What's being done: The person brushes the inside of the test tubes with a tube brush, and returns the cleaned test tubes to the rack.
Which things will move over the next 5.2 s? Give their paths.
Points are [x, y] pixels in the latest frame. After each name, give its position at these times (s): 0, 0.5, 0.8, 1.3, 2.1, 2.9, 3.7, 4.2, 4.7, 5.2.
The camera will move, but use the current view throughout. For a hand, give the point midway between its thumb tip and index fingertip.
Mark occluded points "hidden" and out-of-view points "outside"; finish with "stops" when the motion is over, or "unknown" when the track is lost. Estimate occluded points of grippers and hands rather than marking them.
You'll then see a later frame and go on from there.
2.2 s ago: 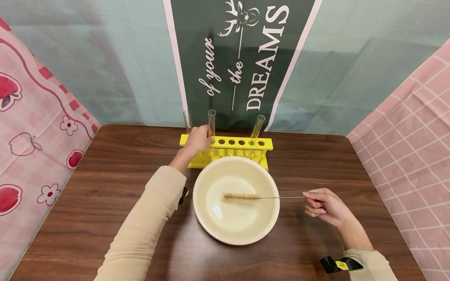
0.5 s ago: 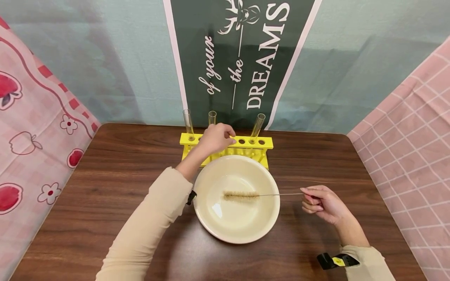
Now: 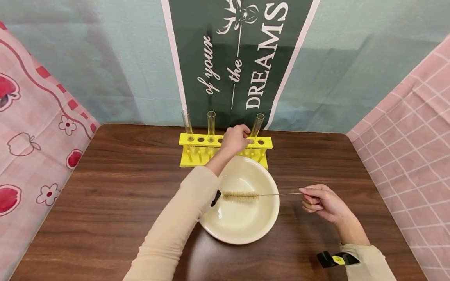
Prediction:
wire tube brush with tan bristles: [266, 195] [266, 196] [266, 196] [266, 195] [266, 194] [265, 194] [266, 194] [266, 196] [267, 188] [268, 184]
clear glass test tube: [255, 135] [255, 135] [254, 135] [254, 135] [256, 121] [236, 119] [198, 157] [186, 169] [179, 174] [182, 176]
left hand: [255, 136] [258, 137] [259, 137] [259, 139] [262, 129] [241, 129] [194, 162] [183, 173] [176, 179] [180, 181]

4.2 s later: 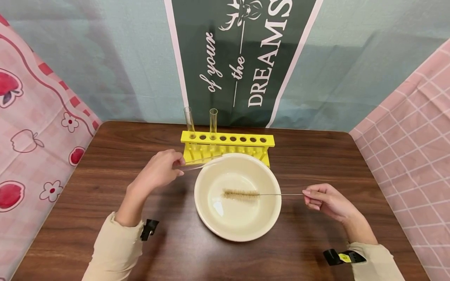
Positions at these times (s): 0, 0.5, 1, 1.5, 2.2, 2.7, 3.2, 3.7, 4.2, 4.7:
wire tube brush with tan bristles: [268, 194] [269, 186] [270, 183] [269, 183] [270, 186] [270, 188] [270, 189] [270, 186] [266, 188] [262, 187]
clear glass test tube: [188, 167] [181, 172] [184, 174] [185, 175] [187, 177] [187, 182] [187, 182] [188, 179] [195, 182] [196, 181]
left hand: [185, 171] [178, 177] [182, 179] [185, 180] [187, 184] [185, 188] [186, 187] [187, 185] [193, 186] [194, 185]
right hand: [313, 201] [319, 197] [320, 195] [319, 195] [320, 195] [321, 195] [320, 194] [320, 193] [316, 191] [313, 191]

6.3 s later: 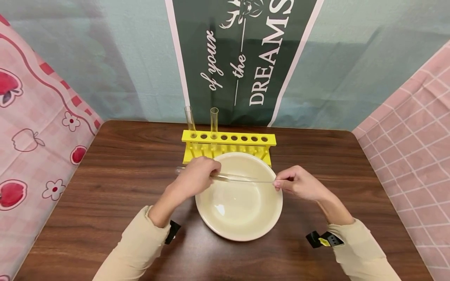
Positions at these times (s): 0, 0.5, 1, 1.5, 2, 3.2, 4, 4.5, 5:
wire tube brush with tan bristles: [233, 180] [227, 178] [227, 178] [225, 179] [225, 179] [226, 173] [232, 173] [242, 171] [249, 173]
clear glass test tube: [214, 176] [218, 176] [218, 175] [217, 176] [216, 177] [215, 172] [213, 172] [198, 170] [191, 169]
left hand: [213, 177] [216, 178] [219, 178] [216, 178] [215, 180] [213, 172] [210, 173] [197, 171] [189, 171]
right hand: [281, 189] [274, 188] [273, 186] [272, 189] [271, 189] [274, 179] [279, 178] [295, 177] [303, 180]

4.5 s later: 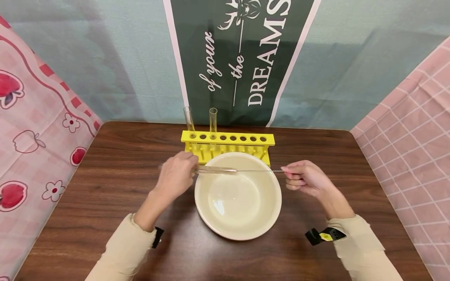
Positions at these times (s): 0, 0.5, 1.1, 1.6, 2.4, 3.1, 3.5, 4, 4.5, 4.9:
wire tube brush with tan bristles: [240, 171] [248, 173] [250, 174] [262, 174] [263, 175] [262, 179] [258, 183] [252, 183] [245, 182] [239, 180]
clear glass test tube: [198, 169] [191, 169] [186, 170] [171, 168] [176, 170] [178, 174] [183, 177] [187, 176] [191, 175] [194, 174]
left hand: [196, 171] [188, 171] [184, 172] [170, 170] [176, 172] [178, 177] [182, 180] [185, 181] [183, 176] [190, 177]
right hand: [293, 176] [301, 179] [304, 180] [318, 180] [319, 183] [318, 184] [314, 185] [304, 187] [295, 188] [287, 188]

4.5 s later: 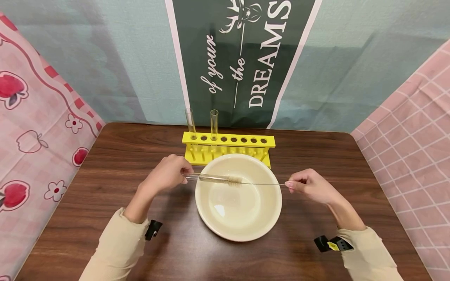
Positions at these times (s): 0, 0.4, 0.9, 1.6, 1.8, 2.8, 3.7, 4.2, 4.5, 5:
wire tube brush with tan bristles: [245, 183] [239, 181] [231, 178] [218, 178] [218, 178] [222, 176] [225, 176] [228, 176] [230, 176] [233, 178]
clear glass test tube: [191, 176] [195, 175] [202, 173] [210, 175] [210, 175] [213, 175] [212, 175] [210, 175] stops
left hand: [184, 177] [190, 178] [201, 178] [208, 178] [209, 180] [212, 175] [208, 175] [206, 176] stops
right hand: [295, 189] [287, 189] [278, 188] [266, 191] [265, 190] [271, 183] [276, 182] [280, 182] [281, 182] [286, 183]

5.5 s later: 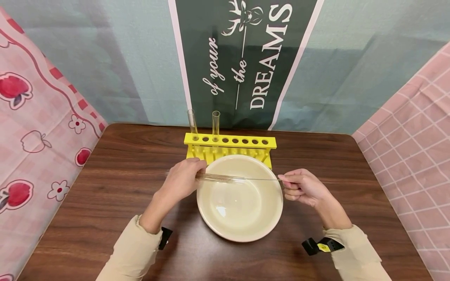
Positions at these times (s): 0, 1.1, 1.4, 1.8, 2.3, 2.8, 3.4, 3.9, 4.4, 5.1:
wire tube brush with tan bristles: [238, 178] [251, 180] [257, 180] [260, 181] [261, 182] [261, 182] [267, 181] [266, 183] [266, 186] [264, 188]
clear glass test tube: [204, 176] [190, 175] [186, 175] [182, 175] [182, 176] [181, 176] [175, 174] [179, 177] [182, 178] [182, 180]
left hand: [200, 177] [186, 179] [182, 178] [180, 179] [179, 180] [179, 178] [173, 178] [176, 180] [178, 181] [178, 184]
right hand: [293, 184] [308, 185] [314, 186] [317, 188] [318, 189] [317, 190] [325, 189] [325, 191] [324, 191] [320, 193]

